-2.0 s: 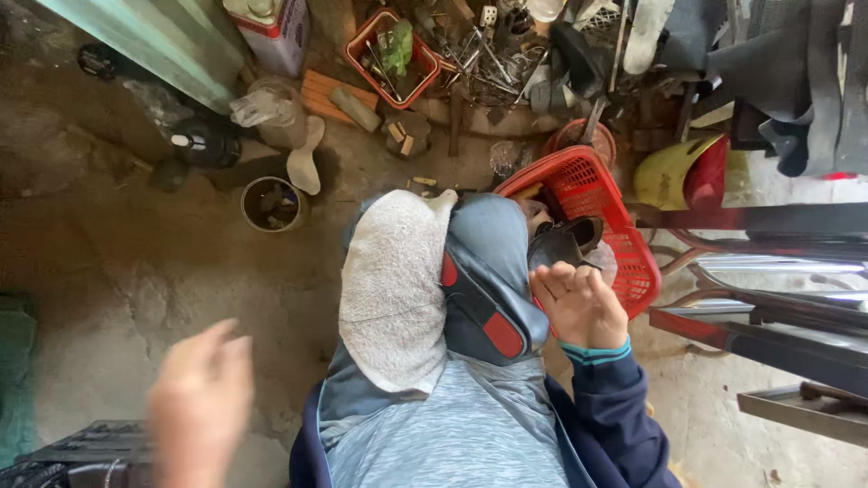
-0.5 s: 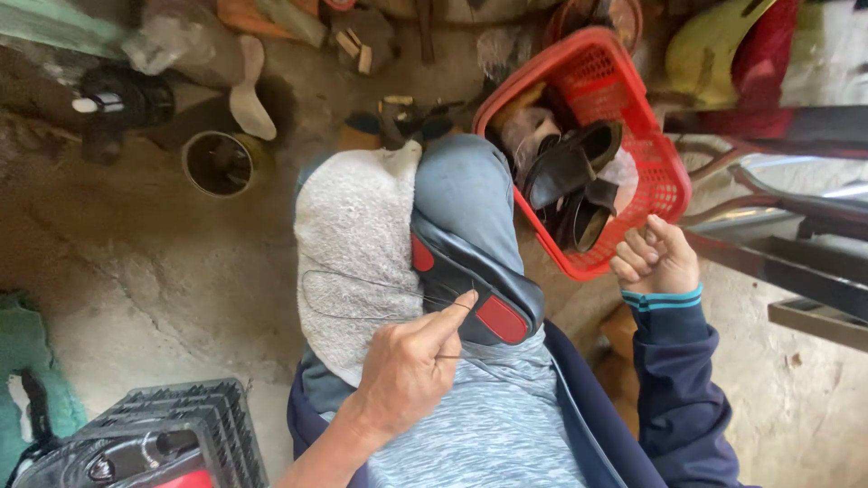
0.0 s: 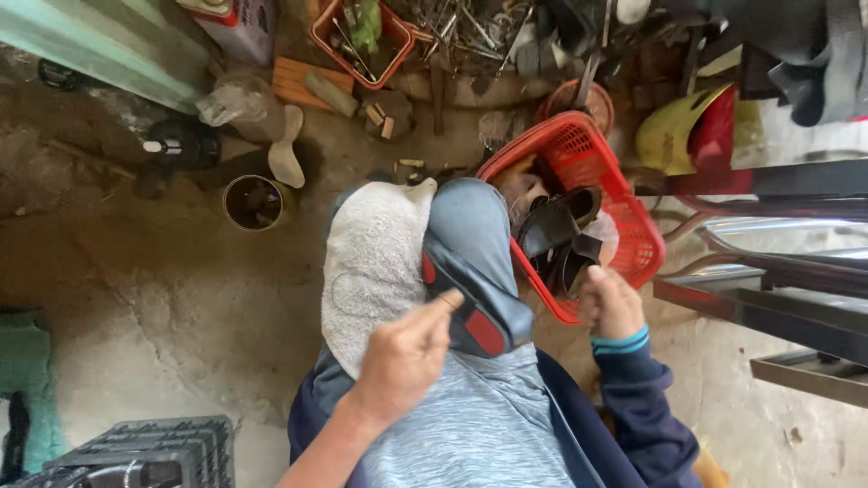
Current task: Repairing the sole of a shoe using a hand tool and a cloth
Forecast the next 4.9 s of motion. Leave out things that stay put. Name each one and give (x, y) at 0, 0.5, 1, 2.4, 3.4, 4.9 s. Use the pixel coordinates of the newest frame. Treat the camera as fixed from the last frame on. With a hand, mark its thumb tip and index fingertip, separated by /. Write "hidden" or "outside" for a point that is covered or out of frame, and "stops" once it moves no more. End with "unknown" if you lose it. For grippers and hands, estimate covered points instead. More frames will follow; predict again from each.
black shoe with red sole pads: (472, 298) (469, 289) (468, 288) (465, 298) (449, 277) (447, 292)
stitching awl: (411, 358) (370, 364) (462, 319) hidden (446, 299) (425, 296)
left hand: (445, 321)/(460, 295) (380, 376)/(375, 333) (444, 353)/(456, 324) (451, 340)/(476, 308) (436, 314)/(441, 298) (411, 309)/(421, 292)
right hand: (594, 271)/(598, 293) (500, 328)/(507, 284) (528, 329)/(521, 300) (483, 341)/(487, 325) (457, 329)/(481, 321) (500, 281)/(493, 278)

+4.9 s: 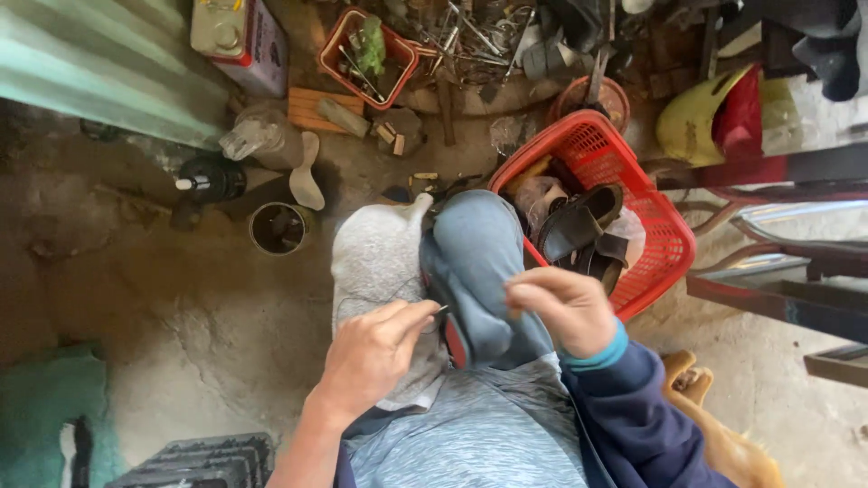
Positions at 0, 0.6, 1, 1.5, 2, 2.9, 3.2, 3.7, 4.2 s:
black shoe with red sole pads: (461, 305) (453, 307) (455, 316) (450, 317) (448, 321) (454, 323) (459, 318) (462, 318) (468, 314)
stitching awl: (439, 310) (436, 308) (424, 323) (411, 328) (321, 378) (450, 343) (423, 403) (451, 333) (456, 313)
black thread: (380, 302) (348, 305) (371, 300) (373, 306) (386, 318) (367, 322) (360, 340) (364, 326) (363, 329)
left hand: (426, 324)/(436, 307) (422, 320)/(436, 311) (431, 328)/(407, 336) (424, 342)/(387, 358) (355, 377)/(299, 408) (451, 347)/(440, 320) (456, 405)/(463, 399) (459, 334)/(458, 333) (463, 315)/(463, 305)
right hand: (514, 290)/(508, 287) (471, 315)/(460, 289) (484, 323)/(468, 298) (470, 324)/(464, 304) (475, 316)/(480, 291) (457, 366)/(490, 282) (470, 342)/(488, 280) (472, 336)/(489, 277) (474, 332)/(488, 277)

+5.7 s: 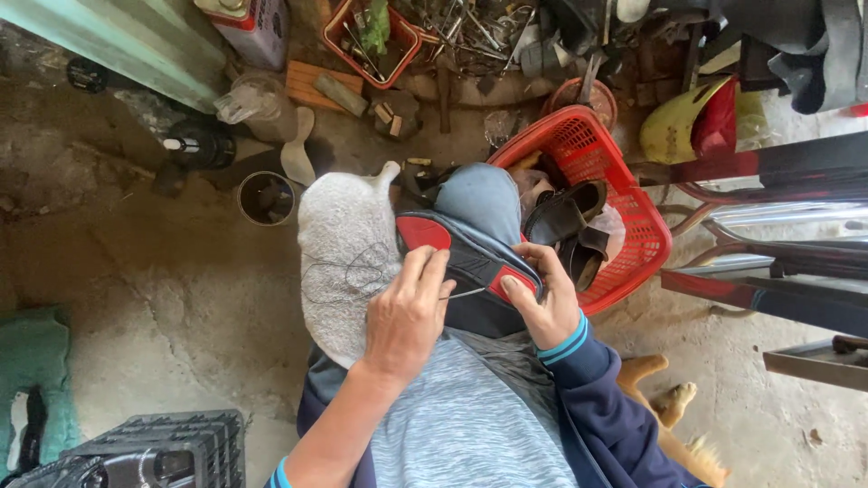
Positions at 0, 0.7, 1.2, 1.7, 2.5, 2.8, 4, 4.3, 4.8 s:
black shoe with red sole pads: (468, 258) (473, 263) (470, 272) (474, 274) (470, 277) (477, 273) (482, 265) (486, 268) (480, 283)
stitching awl: (461, 294) (257, 371) (97, 431) (224, 384) (419, 312) (447, 315) (466, 323) (476, 323) (398, 311)
black thread: (353, 275) (380, 270) (389, 302) (391, 279) (384, 285) (377, 298) (379, 308) (371, 312) (361, 292)
left hand: (452, 282)/(446, 253) (404, 320)/(416, 337) (50, 386)/(89, 386) (361, 302)/(355, 271) (434, 297)/(445, 285) (453, 302)/(463, 287) (476, 298)/(482, 281) (478, 295)/(488, 280) (414, 318)/(423, 292)
right hand: (504, 277)/(512, 247) (479, 291)/(500, 245) (531, 267)/(504, 261) (515, 294)/(516, 302) (505, 279)/(526, 299) (563, 280)/(587, 297) (602, 238)/(599, 258) (601, 245)/(599, 265) (519, 343)/(522, 270)

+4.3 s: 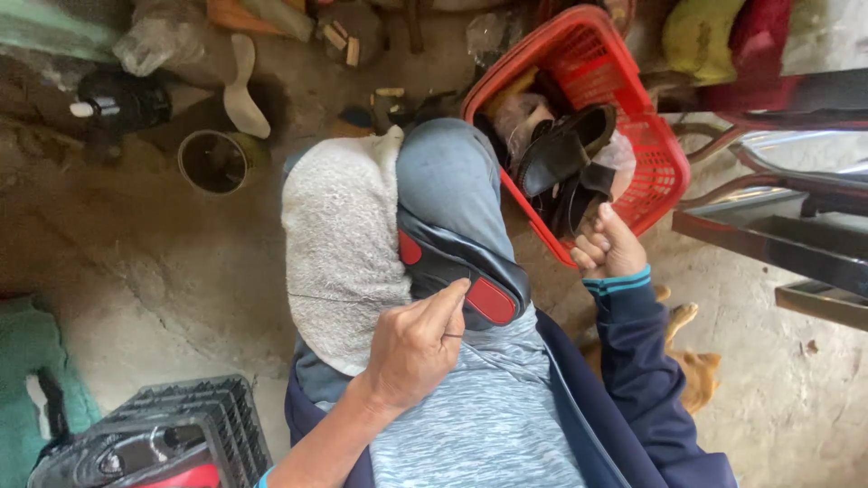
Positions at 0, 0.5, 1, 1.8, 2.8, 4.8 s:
black shoe with red sole pads: (461, 268) (449, 305) (447, 269) (436, 276) (438, 286) hidden
stitching awl: (450, 336) (355, 341) (441, 318) (438, 315) (436, 317) (418, 271)
black thread: (346, 300) (307, 299) stops
left hand: (453, 301)/(463, 283) (373, 348)/(383, 315) (415, 359)/(434, 318) (408, 348)/(432, 315) (405, 352)/(429, 321) (403, 293)/(421, 270)
right hand: (605, 205)/(601, 229) (499, 363)/(505, 268) (530, 293)/(516, 242) (499, 325)/(507, 283) (468, 331)/(480, 316) unknown

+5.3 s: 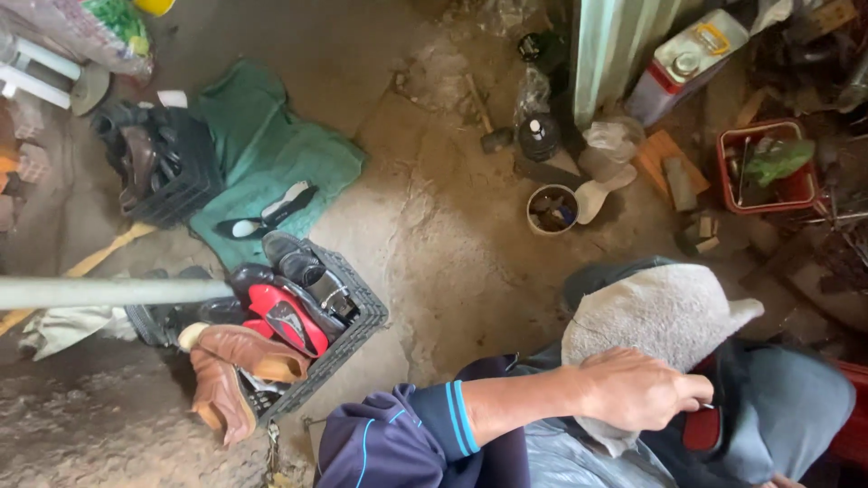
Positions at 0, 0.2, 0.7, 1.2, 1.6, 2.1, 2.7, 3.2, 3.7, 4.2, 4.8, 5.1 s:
black shoe with red sole pads: hidden hidden (715, 418) (722, 414) (727, 415) (721, 428) (752, 440) (752, 440) (747, 441) (746, 441) (728, 428) (732, 429)
stitching awl: (707, 405) (715, 417) (708, 408) (712, 411) (707, 410) hidden hidden (677, 419) (684, 463) (701, 457) (719, 458) (712, 457)
black thread: (617, 336) (617, 336) hidden hidden hidden hidden (696, 426) (716, 431) (747, 450) (755, 461) (642, 363) (631, 360)
left hand: (693, 409)/(704, 408) (701, 416)/(693, 413) (697, 413)/(683, 412) (703, 411)/(684, 407) (701, 416)/(683, 411) (670, 421)/(608, 374) (687, 418)/(610, 403) (685, 435)/(685, 421) (712, 464)/(666, 453) (722, 474)/(663, 465) (727, 439)/(746, 418) (715, 431)/(722, 428)

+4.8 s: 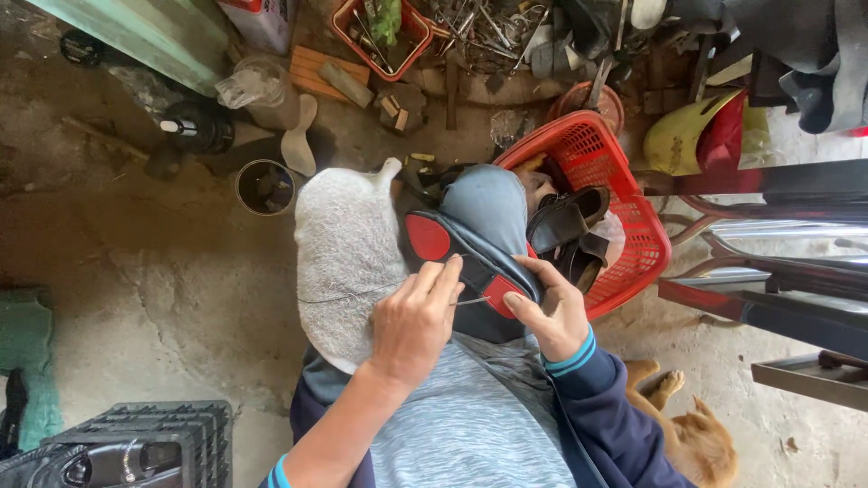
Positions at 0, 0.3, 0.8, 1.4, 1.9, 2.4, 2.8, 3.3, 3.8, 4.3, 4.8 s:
black shoe with red sole pads: (472, 264) (472, 265) (470, 285) (480, 280) (477, 282) (482, 269) (484, 261) (490, 267) (480, 278) (480, 270) (480, 271)
stitching awl: (465, 302) (467, 302) (259, 413) (359, 354) (424, 316) (435, 310) (447, 311) (448, 297) (448, 283) (481, 299) (471, 299)
black thread: (353, 297) (352, 297) (395, 326) (382, 302) (449, 289) (369, 313) (366, 318) (359, 318) (367, 315) (376, 312) (376, 312)
left hand: (460, 284)/(459, 259) (457, 282)/(459, 275) (310, 420)/(279, 429) (280, 327)/(276, 294) (432, 310)/(450, 301) (453, 307)/(481, 295) (462, 296)/(486, 281) (462, 292)/(476, 273) (432, 344)/(434, 300) (453, 341)/(467, 310) (438, 335)/(460, 304)
right hand: (506, 297)/(513, 262) (499, 302)/(511, 263) (507, 293)/(491, 270) (519, 267)/(528, 285) (598, 236)/(585, 253) (619, 230)/(622, 256) (617, 238)/(627, 265) (606, 260)/(602, 271) (504, 313)/(518, 285) (525, 304)/(523, 285) (504, 324)/(508, 299)

